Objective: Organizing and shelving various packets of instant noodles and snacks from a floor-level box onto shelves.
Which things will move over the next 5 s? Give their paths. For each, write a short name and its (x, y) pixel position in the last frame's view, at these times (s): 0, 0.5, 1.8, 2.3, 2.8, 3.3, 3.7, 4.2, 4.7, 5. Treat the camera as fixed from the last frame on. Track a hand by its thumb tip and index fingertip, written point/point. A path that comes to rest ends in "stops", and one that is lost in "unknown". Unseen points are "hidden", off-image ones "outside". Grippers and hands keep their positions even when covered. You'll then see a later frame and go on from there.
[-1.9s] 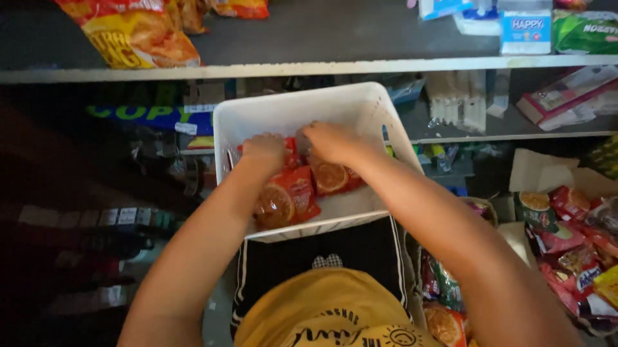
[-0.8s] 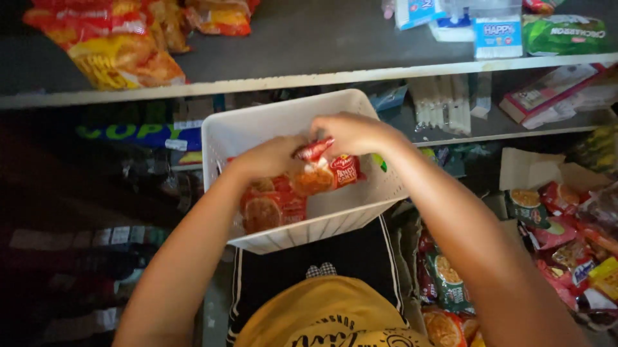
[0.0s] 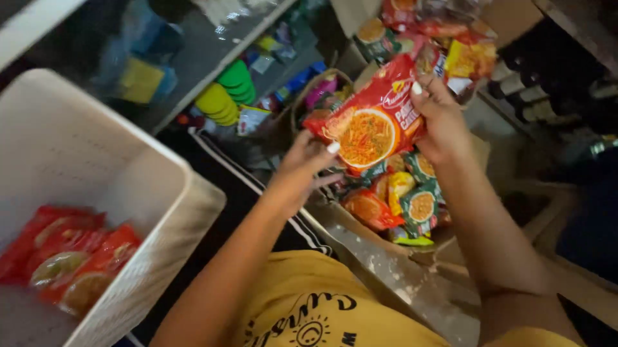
red pancit canton noodle packet: (369, 120) (376, 170) stops
orange-red pancit canton noodle packet: (95, 274) (95, 274) (132, 232) outside (258, 95) (376, 174) (407, 158) stops
red chicken noodle soup packet: (64, 260) (64, 260) (64, 260) (64, 260) (64, 260) (64, 260) (64, 260) (64, 260) (64, 260) (101, 194)
left hand: (333, 146)/(327, 126) (338, 175)/(327, 142) (127, 217)/(124, 213) (58, 192)/(27, 170) (259, 141)/(233, 94) (355, 189)/(347, 169) (346, 177)/(345, 154) outside (51, 202)/(45, 190) (84, 200)/(85, 197)
right hand: (415, 90)/(416, 78) (412, 170)/(423, 160) (146, 200)/(138, 197) (25, 87)/(1, 83) (334, 10)/outside (393, 183)/(391, 158) (444, 182)/(452, 177) (298, 36)/(289, 21) (62, 154)/(50, 149) (129, 170)/(96, 169)

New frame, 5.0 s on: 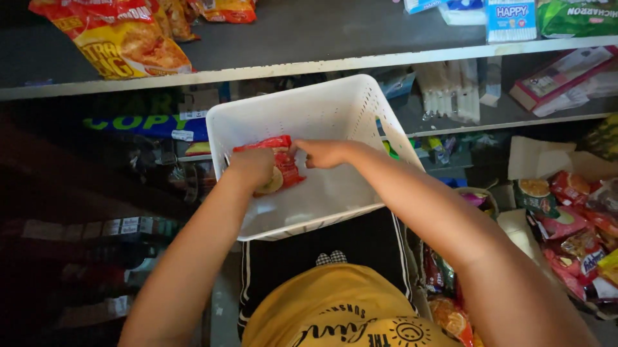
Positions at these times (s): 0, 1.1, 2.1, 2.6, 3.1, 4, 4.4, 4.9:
red chicken noodle soup packet: (276, 172) (555, 148) (497, 296) stops
red chicken noodle soup packet: (264, 166) (264, 166) (264, 166) (264, 166) (289, 166) (385, 148) (586, 292) outside
left hand: (264, 168)/(264, 166) (520, 174)/(514, 138) (519, 250)/(538, 219) (282, 149)/(278, 144) (277, 162)/(275, 154) (370, 140)/(353, 113) (507, 266)/(500, 242) (493, 338)/(502, 318)
right hand: (307, 169)/(288, 154) (587, 201)/(607, 134) (541, 260)/(556, 241) (316, 152)/(311, 147) (312, 173)/(293, 157) (447, 169)/(457, 116) (528, 297)/(521, 251) outside/(542, 329)

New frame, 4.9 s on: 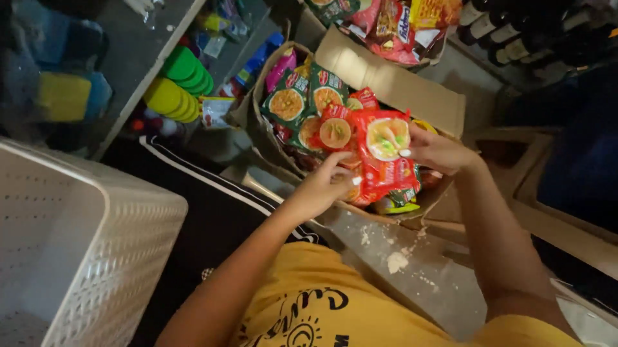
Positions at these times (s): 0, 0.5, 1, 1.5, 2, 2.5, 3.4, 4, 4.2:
red chicken noodle soup packet: (384, 154) (399, 177) stops
left hand: (352, 181)/(351, 154) (301, 204)/(295, 157) outside outside outside outside (28, 346)/(39, 294) outside outside
right hand: (398, 152)/(384, 126) (403, 120)/(408, 96) outside outside outside (46, 191)/(19, 179) outside outside outside

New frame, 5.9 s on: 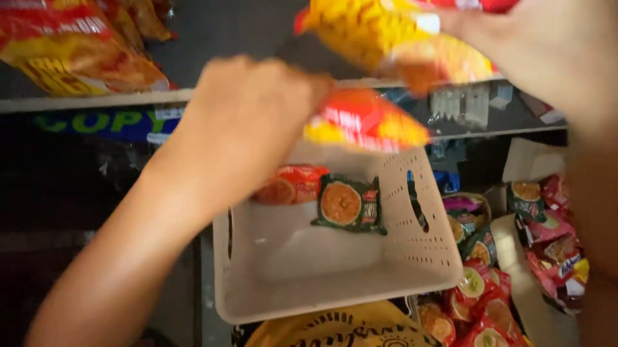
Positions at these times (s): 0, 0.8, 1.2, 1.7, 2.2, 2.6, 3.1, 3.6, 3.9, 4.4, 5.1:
yellow Xtra Big noodle packet: (362, 123) (256, 210) (256, 210) (256, 210) (256, 210) (256, 210) hidden hidden hidden hidden hidden
yellow Xtra Big noodle packet: (406, 37) (307, 216) (307, 216) (307, 216) (307, 216) (307, 216) (307, 216) (307, 216) (307, 216) (307, 216) hidden
yellow Xtra Big noodle packet: (82, 56) (82, 56) outside outside outside (382, 147) (316, 227) stops
yellow Xtra Big noodle packet: outside outside outside outside outside (199, 127) (253, 215) (201, 213) stops
yellow Xtra Big noodle packet: outside outside outside outside outside outside outside (57, 26) (95, 45) (86, 38) (304, 190)
yellow Xtra Big noodle packet: outside outside outside outside outside outside outside outside outside outside (347, 151)
left hand: (296, 114)/(310, 99) (251, 122)/(262, 102) outside outside (31, 5)/outside (189, 161)/(156, 85) (280, 160)/(277, 131) (111, 112)/outside (95, 78)/(85, 29) (35, 64)/(17, 23) (252, 184)/(273, 158)
right hand: (434, 45)/(440, 15) (303, 141)/(299, 122) (136, 27)/outside (164, 8)/outside (298, 10)/outside (429, 150)/(421, 120) (382, 182)/(375, 149) (177, 9)/outside outside outside (387, 176)/(386, 151)

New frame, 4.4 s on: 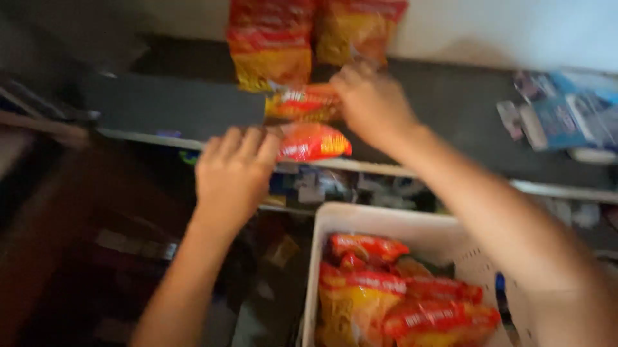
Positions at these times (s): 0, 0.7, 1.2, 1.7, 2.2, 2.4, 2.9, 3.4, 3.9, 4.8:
yellow Xtra Big noodle packet: (357, 32) (357, 32) (357, 32) (364, 25) (364, 38) (368, 35) (525, 239) outside stops
yellow Xtra Big noodle packet: (301, 144) (418, 290) (366, 246) stops
yellow Xtra Big noodle packet: (307, 103) (484, 267) (434, 236) (434, 236) (434, 236) (434, 236) hidden hidden hidden hidden
yellow Xtra Big noodle packet: (271, 60) (271, 60) (271, 60) (294, 58) (297, 78) (320, 84) (423, 309) (356, 346) stops
dark red Xtra Big noodle packet: hidden hidden hidden (288, 22) (288, 22) (288, 22) (288, 22) (288, 22) (278, 54) (319, 163)
left hand: (270, 157)/(275, 133) (387, 277)/(411, 257) (347, 169)/(350, 143) (273, 53)/(273, 13) (275, 80)/(285, 63) (291, 85)/(301, 64) (403, 281)/(418, 249) (307, 97)/(309, 76) (267, 47)/(271, 14) (305, 168)/(303, 121)
right hand: (348, 102)/(340, 89) (520, 301)/(514, 273) (443, 187)/(440, 168) (380, 48)/outside (381, 42)/(378, 17) (383, 59)/(382, 22) (552, 218)/(529, 172) (431, 149)/(427, 128) (330, 54)/(315, 21) (445, 97)/(432, 90)

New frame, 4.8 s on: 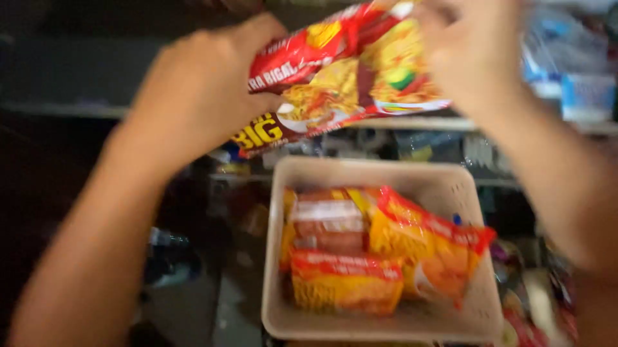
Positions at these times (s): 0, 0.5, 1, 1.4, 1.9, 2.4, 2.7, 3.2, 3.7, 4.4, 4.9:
dark red Xtra Big noodle packet: (295, 96) (381, 202) (341, 183) (341, 183) (341, 183) (341, 183) (341, 183) (341, 183) (341, 183) hidden hidden
red chilimansi Xtra Big noodle packet: (404, 63) (475, 224) (452, 201) (452, 201) (452, 201) (452, 201) (452, 201) (452, 201) (452, 201) hidden hidden
dark red Xtra Big noodle packet: hidden hidden outside outside outside (337, 61) (437, 196) (401, 232) (417, 271) (415, 251) hidden
left hand: (280, 105)/(275, 48) (359, 207)/(377, 167) (337, 121)/(338, 108) outside (257, 4)/outside (302, 63)/(284, 50) (372, 146)/(360, 134) (365, 192)/(354, 175) (393, 256)/(421, 218) outside/(560, 335) outside/(491, 337)
right hand: (432, 17)/(418, 9) (480, 181)/(479, 144) (394, 131)/(385, 119) outside outside (399, 76)/(406, 54) (496, 156)/(521, 142) (444, 211)/(443, 194) (455, 249)/(468, 218) outside outside

